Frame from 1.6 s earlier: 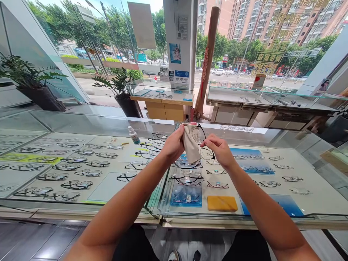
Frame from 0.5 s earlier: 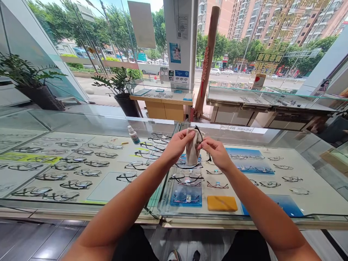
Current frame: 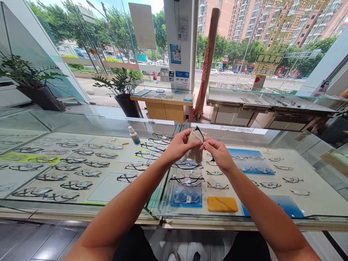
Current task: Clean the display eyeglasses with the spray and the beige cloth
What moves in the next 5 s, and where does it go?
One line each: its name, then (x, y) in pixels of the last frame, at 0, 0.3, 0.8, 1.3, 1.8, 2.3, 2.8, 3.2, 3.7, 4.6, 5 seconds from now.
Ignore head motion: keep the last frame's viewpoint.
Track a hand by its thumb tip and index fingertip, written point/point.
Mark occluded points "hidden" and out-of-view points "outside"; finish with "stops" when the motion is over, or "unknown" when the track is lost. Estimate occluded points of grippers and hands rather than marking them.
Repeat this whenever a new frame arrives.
black half-rim eyeglasses: (202, 141) (200, 142) (203, 142) (202, 143) (201, 144) (202, 142) (207, 139) (213, 135) (210, 136) (214, 134) (207, 142)
beige cleaning cloth: (195, 147) (192, 151) (196, 146) (197, 153) (195, 153) (195, 150) (197, 145) (199, 153) (201, 158) (187, 144) (170, 133)
left hand: (203, 142)/(199, 140) (204, 140)/(197, 142) (202, 141)/(199, 141) (200, 135)/(196, 144) (200, 135)/(195, 143) (204, 141)/(198, 140) (193, 128)/(196, 136) (201, 135)/(203, 145) (207, 142)/(205, 153) (195, 132)/(194, 131) (205, 150)/(201, 129)
right hand: (203, 142)/(201, 151) (200, 146)/(197, 154) (205, 142)/(204, 152) (203, 144)/(204, 154) (201, 146)/(199, 156) (202, 145)/(200, 153) (207, 139)/(205, 146) (213, 134)/(209, 139) (211, 136)/(204, 141) (216, 133)/(213, 142) (211, 143)/(212, 153)

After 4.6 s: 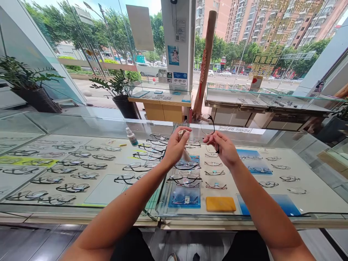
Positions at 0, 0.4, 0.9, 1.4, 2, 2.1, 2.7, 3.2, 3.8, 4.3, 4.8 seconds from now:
black half-rim eyeglasses: (211, 134) (204, 142) (210, 119) (209, 91) stops
beige cleaning cloth: (184, 145) (167, 134) (172, 117) (168, 94) (166, 96) (166, 96) (166, 96) (168, 99) (167, 105) stops
left hand: (192, 133)/(191, 132) (202, 151)/(198, 130) (199, 129)/(187, 102) (198, 104)/(177, 77) (196, 102)/(176, 80) (195, 102)/(174, 79) (195, 101)/(177, 83) (197, 102)/(180, 83) (197, 103)/(181, 84) (193, 101)/(178, 82) (193, 101)/(178, 85)
right hand: (212, 134)/(210, 143) (207, 144)/(209, 153) (220, 124)/(216, 114) (222, 110)/(246, 77) (219, 107)/(236, 86) (220, 106)/(234, 87) (224, 104)/(236, 82) (225, 105)/(232, 86) (224, 105)/(231, 88) (222, 104)/(235, 81) (223, 104)/(235, 82)

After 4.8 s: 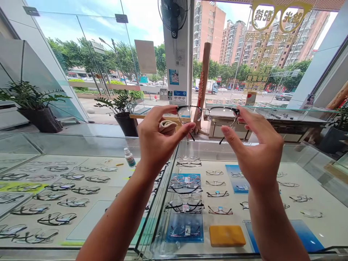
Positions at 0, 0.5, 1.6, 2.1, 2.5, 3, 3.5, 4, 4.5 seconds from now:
black half-rim eyeglasses: (207, 115) (204, 115) (206, 114) (206, 114) (205, 115) (205, 114) (204, 113) (199, 110) (196, 111)
left hand: (194, 124)/(180, 110) (197, 126)/(179, 110) (196, 126)/(179, 109) (195, 125)/(179, 111) (196, 127)/(178, 112) (196, 127)/(177, 108) (192, 124)/(176, 108) (189, 123)/(166, 99) (189, 123)/(166, 99)
right hand: (224, 127)/(233, 107) (220, 128)/(229, 109) (222, 127)/(232, 105) (225, 127)/(233, 104) (224, 128)/(229, 109) (224, 128)/(230, 107) (223, 128)/(230, 106) (219, 130)/(228, 100) (212, 134)/(225, 100)

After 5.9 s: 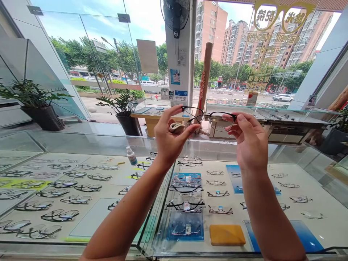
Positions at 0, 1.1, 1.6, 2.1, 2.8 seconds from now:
black half-rim eyeglasses: (208, 117) (207, 129) (206, 134) (211, 130) (200, 129)
beige cleaning cloth: (177, 128) (185, 137) (181, 138) (177, 133) (180, 133)
left hand: (201, 126)/(183, 108) (206, 142)/(200, 116) (208, 150)/(197, 119) (204, 134)/(194, 118) (203, 130)/(198, 135)
right hand: (237, 115)/(231, 115) (214, 135)/(212, 137) (213, 139)/(213, 143) (215, 132)/(214, 133) (204, 136)/(198, 132)

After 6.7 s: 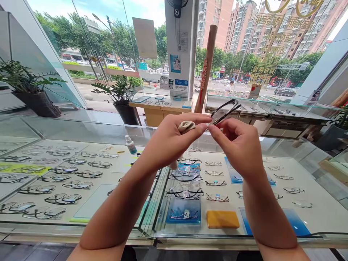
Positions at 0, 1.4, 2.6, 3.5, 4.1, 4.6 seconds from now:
black half-rim eyeglasses: (222, 115) (212, 118) (213, 119) (181, 97) (204, 109) (205, 109)
beige cleaning cloth: (185, 128) (185, 124) (186, 124) (170, 119) (187, 121) (188, 122)
left hand: (211, 126)/(214, 121) (214, 125)/(208, 126) (209, 124)/(204, 127) (185, 98)/(180, 105) (201, 116)/(198, 119) (203, 116)/(200, 119)
right hand: (208, 128)/(215, 136) (215, 123)/(213, 122) (218, 120)/(217, 124) (221, 127)/(220, 132) (209, 133)/(200, 117) (204, 136)/(200, 115)

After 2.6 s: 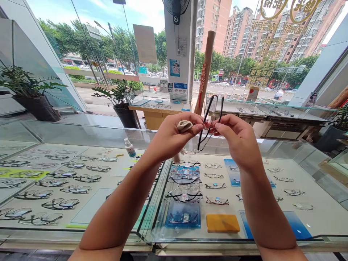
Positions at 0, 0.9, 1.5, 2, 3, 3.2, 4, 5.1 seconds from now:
black half-rim eyeglasses: (210, 122) (179, 101) (201, 112) (203, 112) (207, 112) (209, 114) (216, 120) (215, 130)
beige cleaning cloth: (184, 128) (169, 122) (185, 124) (186, 125) (187, 126) (189, 127) (193, 130) (185, 148)
left hand: (207, 127)/(201, 130) (183, 102)/(178, 109) (199, 119)/(196, 122) (200, 119)/(197, 122) (202, 121)/(199, 123) (202, 122)/(200, 125) (205, 127)/(205, 129) (208, 129)/(205, 126)
right hand: (215, 123)/(214, 127) (218, 130)/(217, 135) (206, 136)/(198, 120) (202, 139)/(198, 119) (205, 133)/(205, 113) (217, 118)/(213, 106) (229, 110)/(222, 114) (209, 137)/(207, 132)

